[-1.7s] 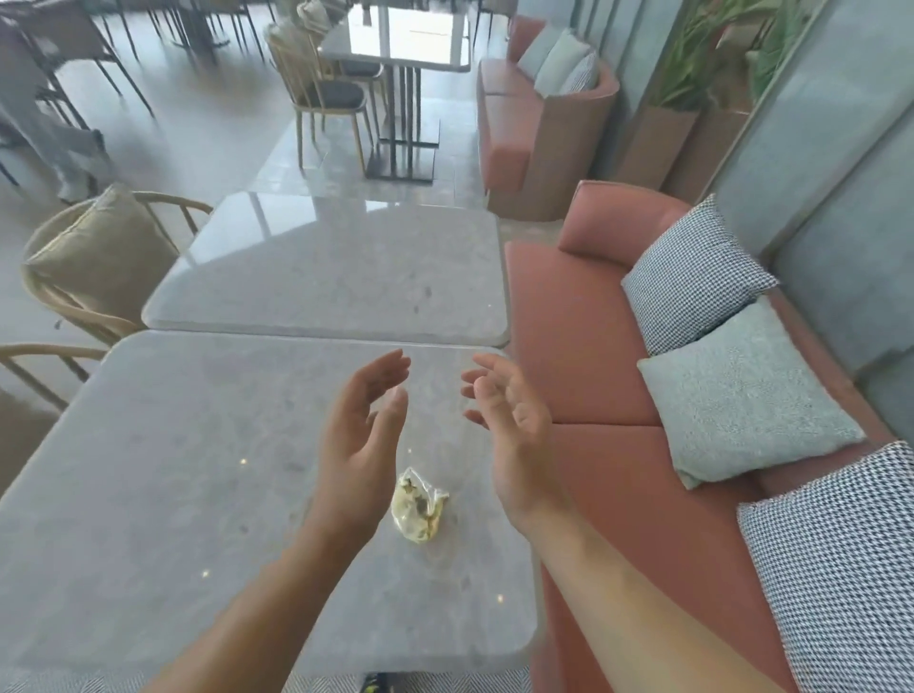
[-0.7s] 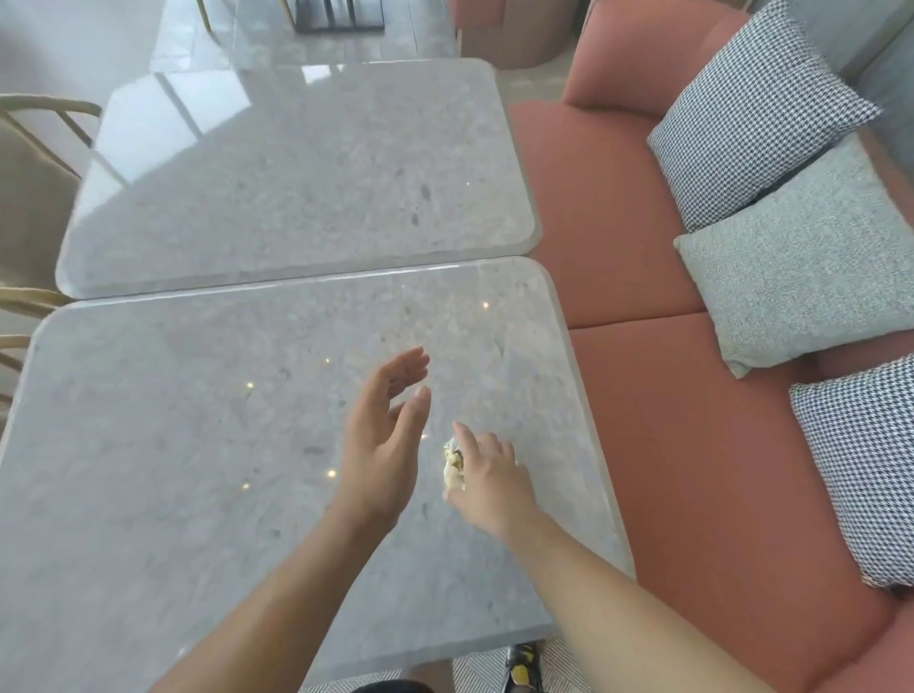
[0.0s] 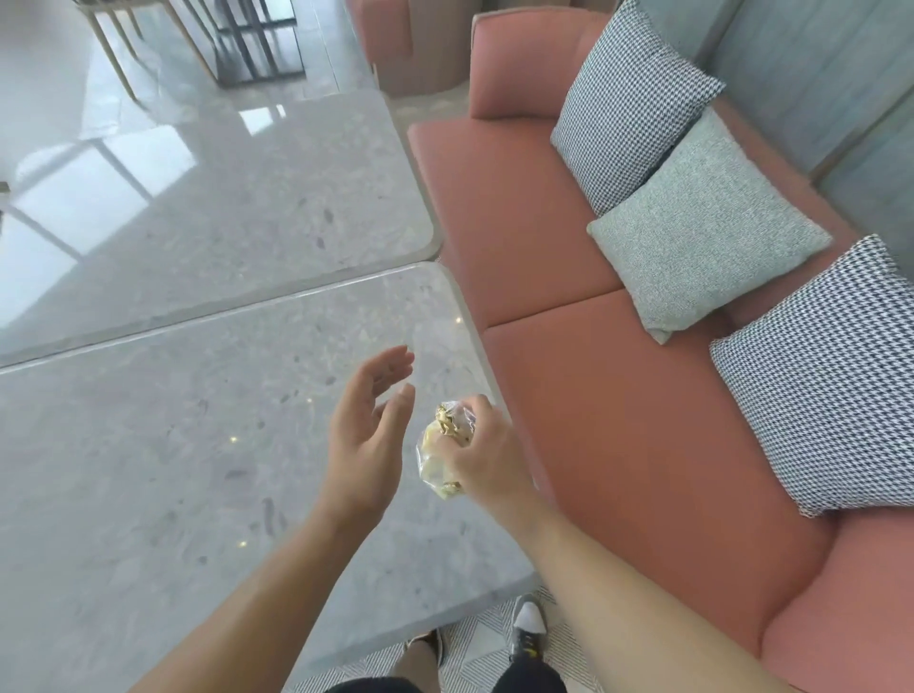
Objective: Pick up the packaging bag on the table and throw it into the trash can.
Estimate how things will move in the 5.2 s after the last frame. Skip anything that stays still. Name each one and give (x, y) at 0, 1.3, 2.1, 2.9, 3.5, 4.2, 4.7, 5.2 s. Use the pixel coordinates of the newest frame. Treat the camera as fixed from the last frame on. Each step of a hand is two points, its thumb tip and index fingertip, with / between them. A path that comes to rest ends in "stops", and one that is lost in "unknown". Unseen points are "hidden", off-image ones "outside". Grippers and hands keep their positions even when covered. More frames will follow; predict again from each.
crumpled yellow and clear packaging bag: (446, 447) (748, 548) outside outside hidden hidden hidden hidden
left hand: (401, 383)/(405, 347) (683, 646)/(651, 548) outside outside unknown
right hand: (441, 435)/(452, 413) (742, 517)/(750, 508) outside outside unknown

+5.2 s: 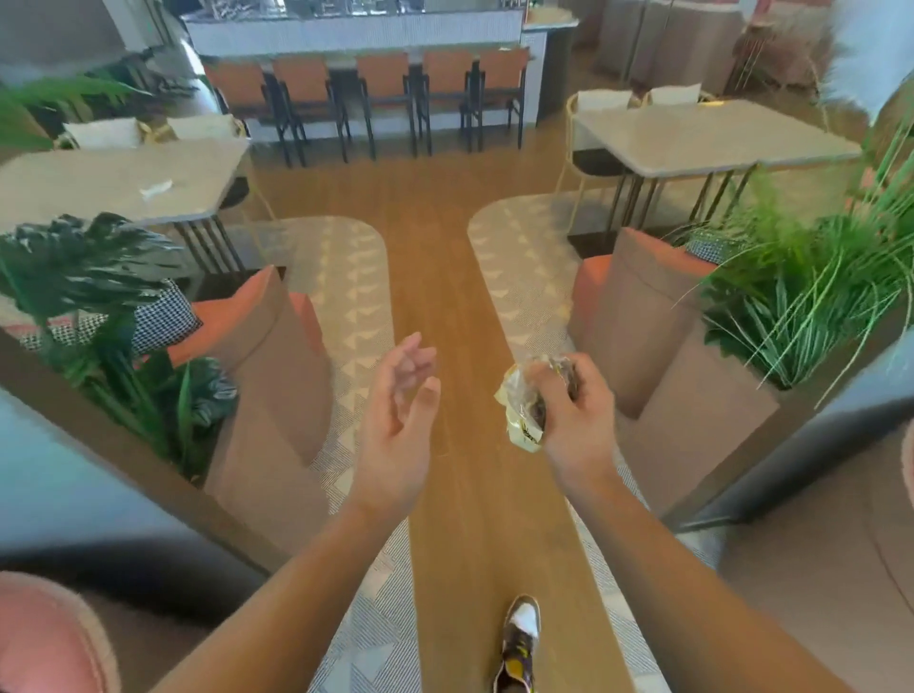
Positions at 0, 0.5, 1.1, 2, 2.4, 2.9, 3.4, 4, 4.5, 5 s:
crumpled yellow and clear packaging bag: (531, 402) (547, 220) (515, 135) (558, 80) (553, 71) (536, 50) (545, 34) (547, 23) (563, 19) (598, 7)
left hand: (429, 376)/(420, 338) (481, 199)/(470, 181) (469, 123)/(468, 111) (535, 65)/(536, 57) (534, 57)/(535, 48) (521, 27)/(522, 26) (532, 18)/(532, 16) (535, 13)/(536, 10) (553, 3)/(555, 2) outside
right hand: (536, 358)/(540, 375) (548, 193)/(552, 202) (517, 119)/(517, 127) (562, 65)/(560, 78) (558, 61)/(556, 68) (540, 38)/(540, 48) (549, 25)/(547, 29) (550, 17)/(549, 18) (567, 14)/(567, 15) (602, 2)/(601, 4)

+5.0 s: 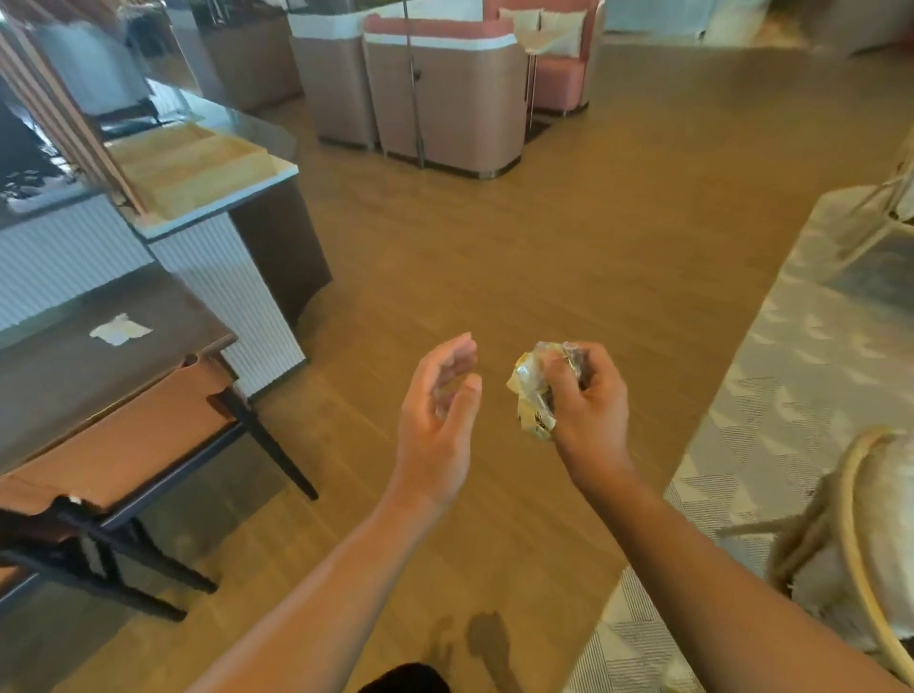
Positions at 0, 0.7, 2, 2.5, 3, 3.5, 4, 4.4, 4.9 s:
crumpled yellow and clear packaging bag: (541, 387) (683, 193) outside outside outside outside outside outside outside
left hand: (474, 374)/(474, 337) (641, 151)/(650, 136) outside outside outside outside outside outside outside
right hand: (554, 351)/(548, 354) (698, 165)/(693, 173) outside outside outside outside outside outside outside

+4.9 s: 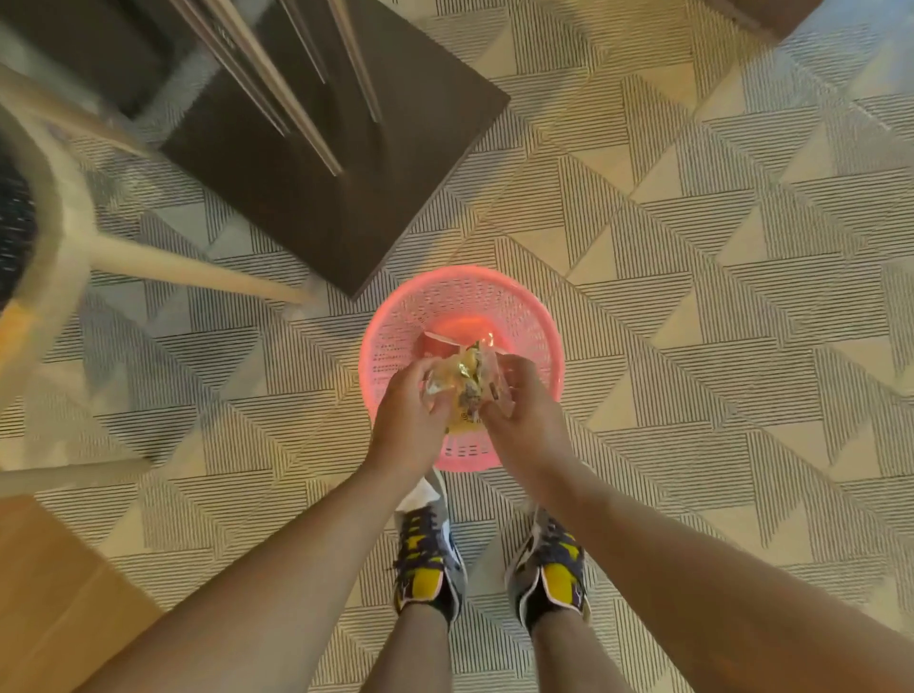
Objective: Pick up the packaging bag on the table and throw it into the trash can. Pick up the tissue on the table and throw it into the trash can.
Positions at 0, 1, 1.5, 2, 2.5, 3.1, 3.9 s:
crumpled yellow and clear packaging bag: (467, 381) (485, 368) (485, 368) (485, 368) (485, 368) (485, 368) hidden
left hand: (445, 387)/(443, 356) (558, 13)/outside unknown
right hand: (485, 403)/(490, 358) outside unknown

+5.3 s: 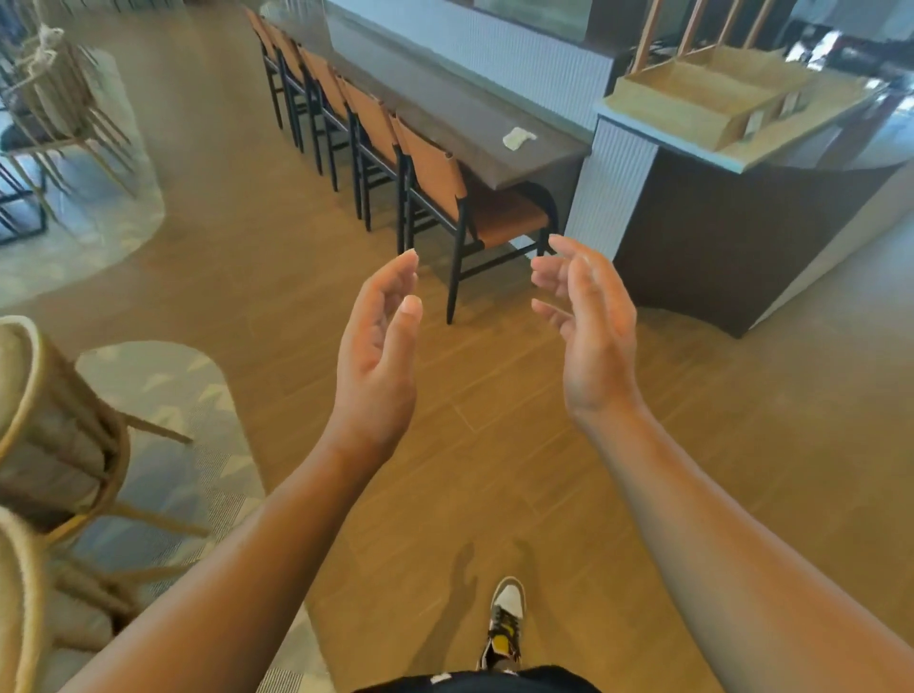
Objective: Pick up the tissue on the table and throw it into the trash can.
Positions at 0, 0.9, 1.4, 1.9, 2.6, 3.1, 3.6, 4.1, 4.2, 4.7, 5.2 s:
white tissue: (517, 139) (517, 139) (517, 139) (517, 139) (514, 135) (512, 155) (523, 126) (585, 75) (603, 75) (713, 137) (825, 312)
left hand: (411, 296)/(412, 257) (484, 45)/(483, 43) (488, 24)/(486, 23) (502, 19)/(498, 22) (498, 68)/(496, 72) (492, 81)/(490, 85) (505, 65)/(506, 65) (572, 55)/(576, 45) (589, 46)/(595, 39) (697, 98)/(716, 82) (816, 233)/(878, 230)
right hand: (578, 259)/(548, 239) (553, 41)/(543, 47) (538, 30)/(534, 33) (539, 39)/(535, 40) (510, 129)/(516, 120) (512, 149)/(513, 139) (523, 113)/(525, 108) (581, 53)/(591, 55) (599, 54)/(611, 54) (706, 105)/(733, 113) (825, 257)/(861, 291)

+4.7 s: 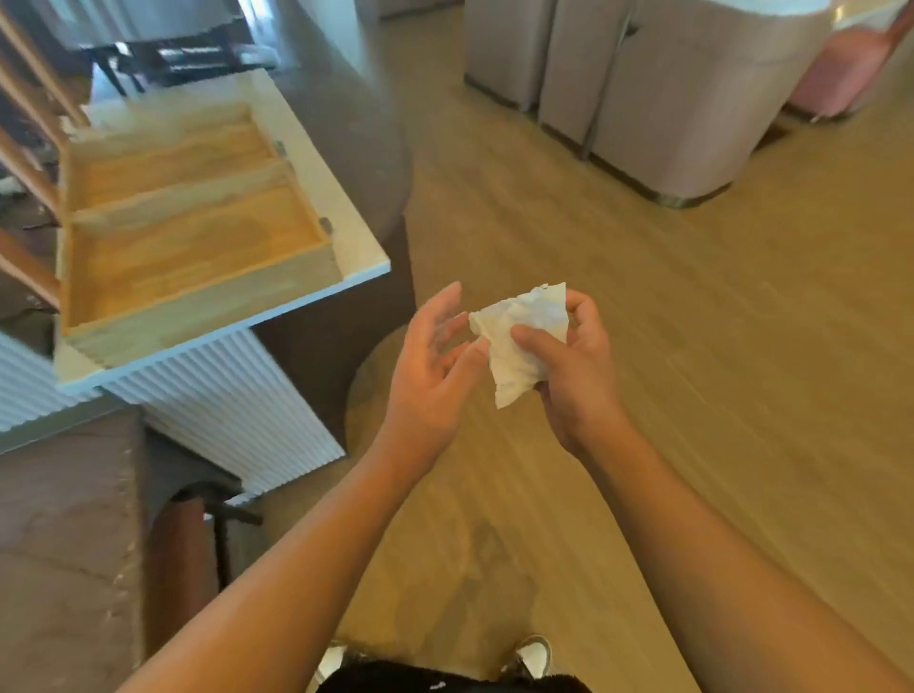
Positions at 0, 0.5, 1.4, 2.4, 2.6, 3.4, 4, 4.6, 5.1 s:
white tissue: (518, 337) outside outside hidden hidden hidden hidden outside outside
left hand: (482, 338)/(459, 289) outside outside unknown
right hand: (514, 335)/(536, 303) outside outside unknown

